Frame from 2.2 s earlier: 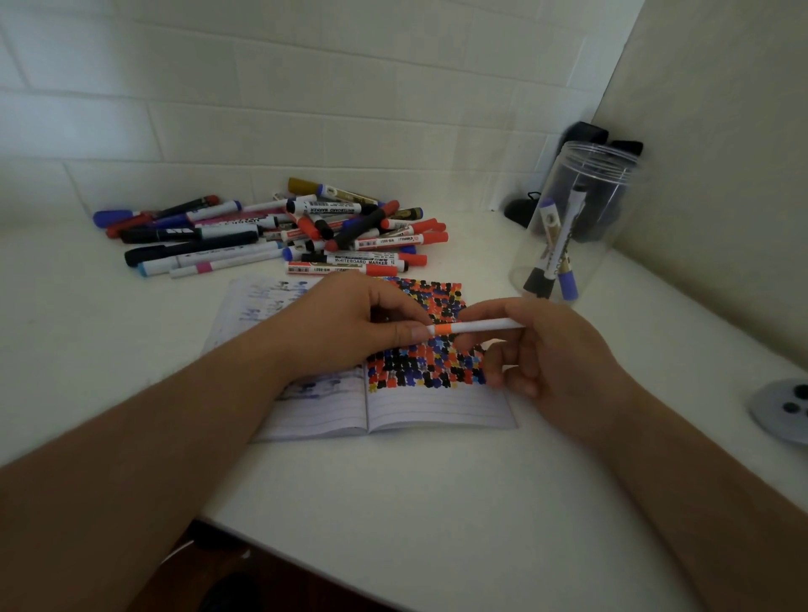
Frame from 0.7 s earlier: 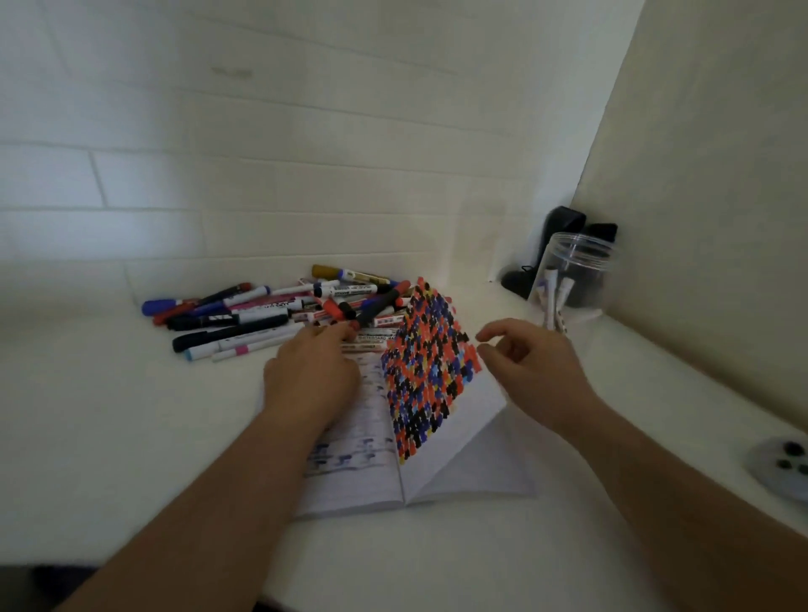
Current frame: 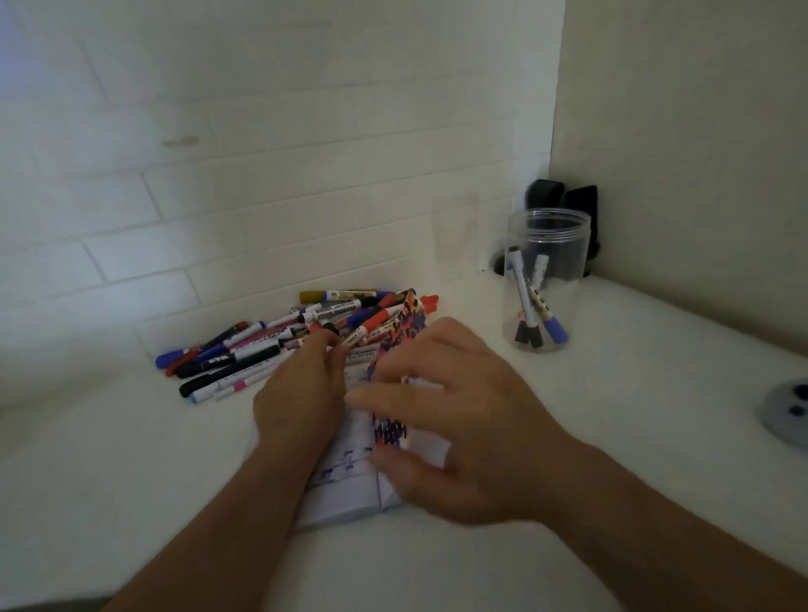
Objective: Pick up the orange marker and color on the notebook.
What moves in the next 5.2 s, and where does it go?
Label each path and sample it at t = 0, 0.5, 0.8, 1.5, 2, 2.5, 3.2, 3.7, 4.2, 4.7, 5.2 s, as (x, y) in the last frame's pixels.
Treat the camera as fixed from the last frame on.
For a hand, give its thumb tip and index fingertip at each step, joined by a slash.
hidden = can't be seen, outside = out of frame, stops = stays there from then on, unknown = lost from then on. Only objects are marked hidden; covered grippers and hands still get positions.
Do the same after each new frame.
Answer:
orange marker with gold label: (366, 328) (389, 357) (408, 361) (438, 369) (439, 375) (503, 382) (502, 398) stops
left hand: (341, 347)/(338, 347) (380, 370)/(376, 355) (403, 379)/(403, 341) (424, 386)/(430, 385) (430, 388)/(434, 363) (407, 397)/(408, 382) (424, 422)/(420, 404) stops
right hand: (376, 428)/(359, 384) (434, 367)/(430, 339) (410, 377)/(414, 379) (418, 350)/(406, 351) (431, 351)/(412, 340) (472, 406)/(490, 398) (466, 411)/(492, 420) (464, 415)/(490, 423) stops

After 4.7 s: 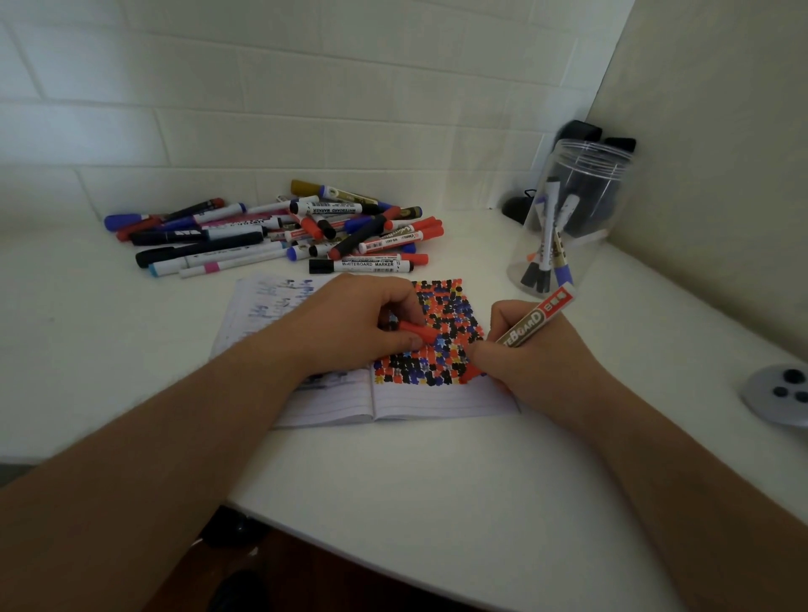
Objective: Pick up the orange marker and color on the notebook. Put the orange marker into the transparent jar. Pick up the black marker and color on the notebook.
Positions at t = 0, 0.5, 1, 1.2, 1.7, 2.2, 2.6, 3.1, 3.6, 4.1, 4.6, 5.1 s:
orange marker with gold label: (518, 333) (519, 332) (517, 310) (503, 311) (472, 301) (473, 308) (688, 147) (567, 239) stops
black-capped whiteboard marker: (361, 265) (361, 265) (361, 265) (361, 265) (361, 265) (361, 265) (361, 265) (361, 265) (370, 266) (369, 270) (435, 268) (503, 264)
left hand: (427, 342)/(426, 324) (427, 339)/(427, 321) (422, 306)/(434, 307) (424, 308)/(434, 309) (433, 305)/(430, 290) (438, 329)/(434, 311) (412, 308)/(406, 310) (372, 302)/(386, 297) (357, 257)/(367, 247) (346, 267)/(380, 243) (411, 285)/(433, 268) (375, 306)/(386, 283)
right hand: (468, 345)/(503, 355) (473, 345)/(505, 353) (516, 303)/(489, 306) (519, 299)/(477, 304) (508, 285)/(498, 297) (500, 286)/(496, 293) (741, 100)/(796, 106) (620, 141)/(606, 143) (493, 274)/(491, 259) (515, 273)/(468, 273) (432, 270)/(422, 287) (487, 241)/(462, 264)

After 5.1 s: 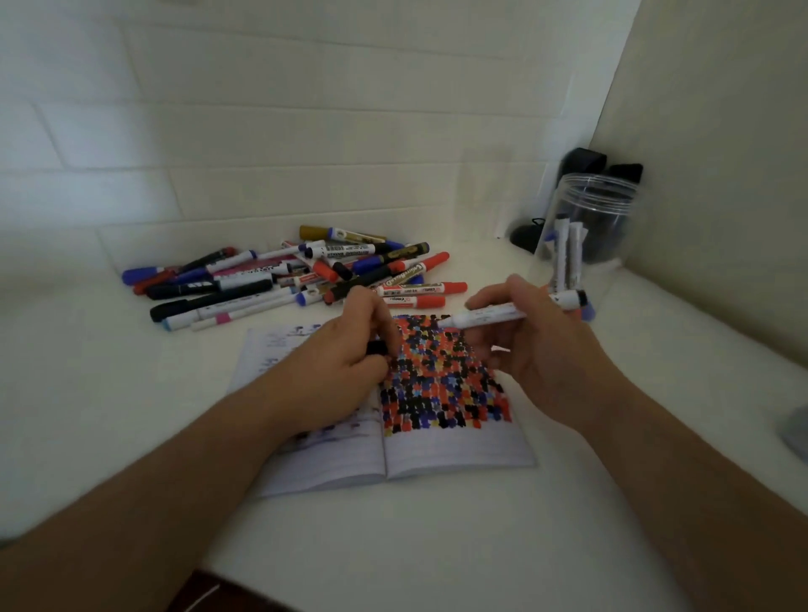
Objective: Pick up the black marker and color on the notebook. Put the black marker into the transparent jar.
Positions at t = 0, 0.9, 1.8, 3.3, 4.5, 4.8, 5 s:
black-capped whiteboard marker: (511, 310) (550, 371) (548, 373) (492, 359) (485, 336) (685, 121) (634, 168)
left hand: (384, 355)/(393, 332) (421, 398)/(415, 366) (421, 396)/(416, 365) (404, 343)/(417, 350) (415, 372)/(432, 355) (417, 354)/(423, 358) (412, 352)/(417, 362)
right hand: (494, 286)/(469, 312) (503, 393)/(528, 398) (500, 393)/(529, 400) (513, 355)/(460, 351) (520, 315)/(520, 314) (730, 83)/(803, 61) (644, 140)/(648, 110)

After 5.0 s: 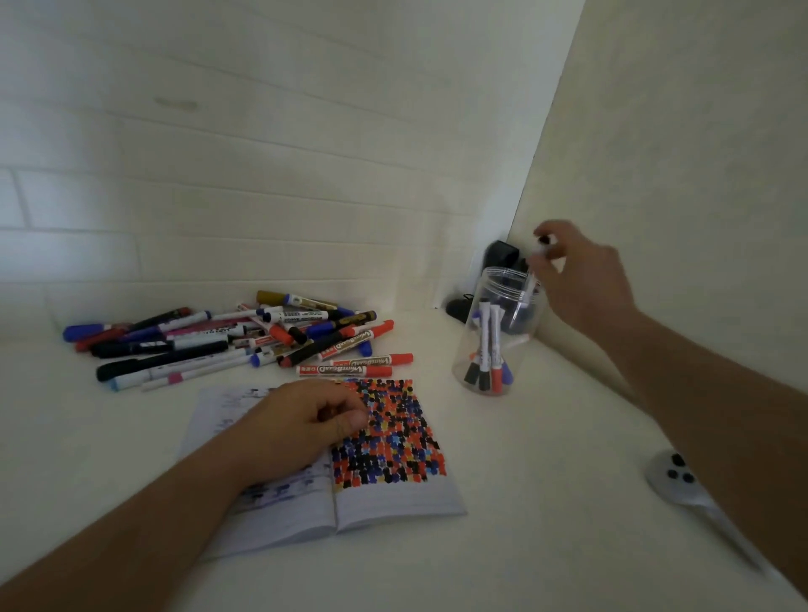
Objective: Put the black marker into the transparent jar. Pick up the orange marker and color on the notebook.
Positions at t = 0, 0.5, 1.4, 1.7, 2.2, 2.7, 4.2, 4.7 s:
black-capped whiteboard marker: (534, 269) (505, 350) stops
orange whiteboard marker: (345, 371) (352, 371) (404, 403) (431, 394) (429, 408) (437, 407) (418, 415) (472, 393)
left hand: (363, 412)/(366, 421) (340, 390)/(346, 377) (403, 374)/(392, 345) (397, 370)/(425, 330) (384, 416)/(385, 426) (386, 413)/(377, 429) (401, 427)/(394, 429) (358, 422)/(368, 399)
right hand: (538, 253)/(539, 233) (522, 302)/(514, 286) (419, 386)/(422, 359) (422, 391)/(423, 395) (418, 393)/(410, 400) (425, 397)/(412, 399) (394, 406)/(409, 418) (461, 372)/(459, 384)

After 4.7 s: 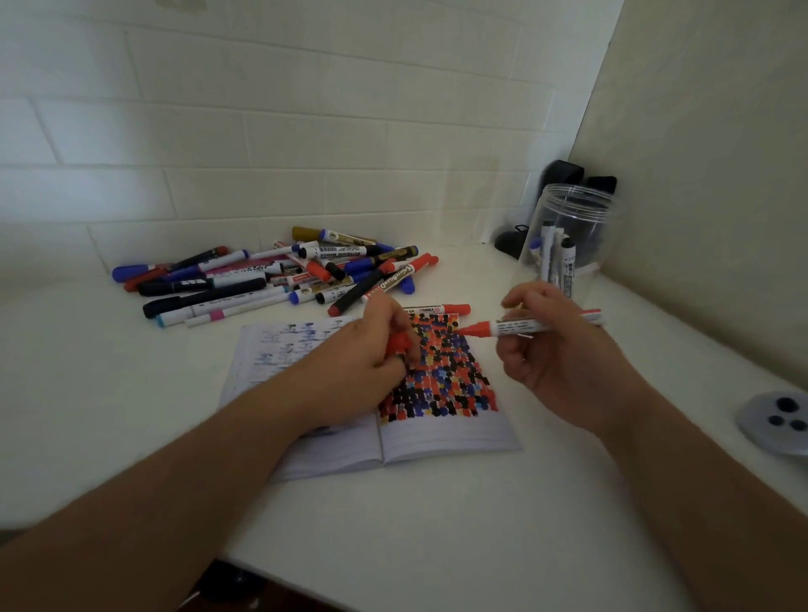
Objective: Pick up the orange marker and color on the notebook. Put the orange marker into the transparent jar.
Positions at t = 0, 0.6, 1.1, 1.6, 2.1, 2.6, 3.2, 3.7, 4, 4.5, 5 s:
orange whiteboard marker: (530, 324) (536, 353) (559, 359) (540, 367) (540, 366) (540, 368) (538, 372) (513, 352) (499, 354) (472, 352) (474, 348)
left hand: (401, 358)/(410, 333) (421, 374)/(429, 354) (420, 374)/(427, 354) (420, 377)/(428, 355) (419, 378)/(430, 357) (421, 378)/(431, 357) (419, 376)/(433, 355) (412, 355)/(429, 344) (414, 355)/(435, 346) (412, 355)/(431, 344) (427, 362)/(438, 337)
right hand: (517, 300)/(515, 315) (493, 365)/(500, 372) (508, 363)/(529, 376) (489, 376)/(521, 389) (494, 375)/(525, 388) (493, 375)/(524, 389) (490, 380)/(523, 390) (531, 339)/(483, 347) (515, 351)/(496, 348) (488, 351)/(474, 345) (493, 341)/(498, 340)

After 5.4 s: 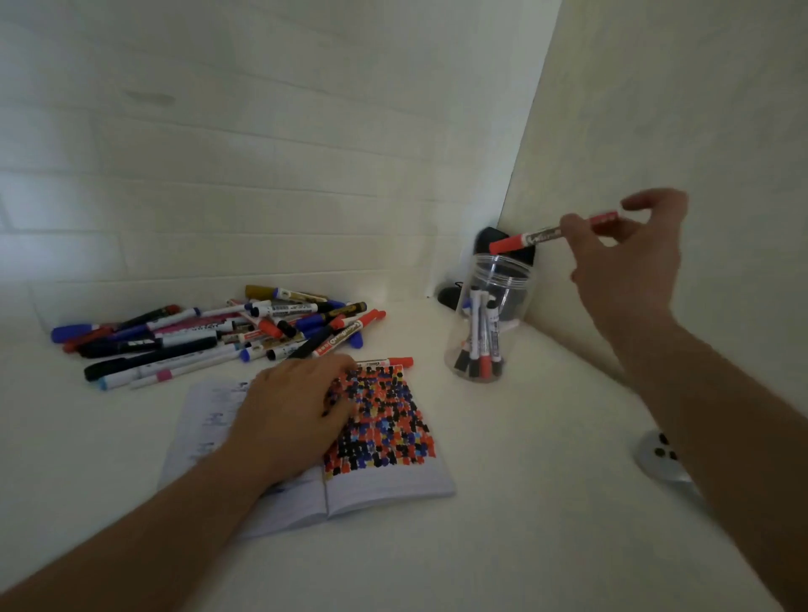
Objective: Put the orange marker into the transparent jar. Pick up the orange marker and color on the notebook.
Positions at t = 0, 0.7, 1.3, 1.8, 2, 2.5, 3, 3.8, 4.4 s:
orange whiteboard marker: (554, 233) (524, 293) (504, 334) stops
orange whiteboard marker: (372, 363) (372, 363) (372, 363) (410, 368) (431, 378) (409, 401) (464, 376) (472, 406) (475, 413)
left hand: (352, 395)/(351, 359) (327, 377)/(317, 361) (352, 359)/(346, 344) (411, 365)/(413, 351) (413, 408)/(420, 350) (365, 418)/(377, 408) (353, 412)/(362, 399) (359, 441)/(369, 415) (362, 447)/(370, 423)
right hand: (572, 212)/(623, 207) (509, 283)/(509, 266) (433, 368)/(430, 356) (404, 382)/(409, 340) (407, 375)/(404, 378) (392, 389)/(391, 401) (443, 362)/(435, 379) (432, 414)/(456, 421) (443, 422)/(463, 430)

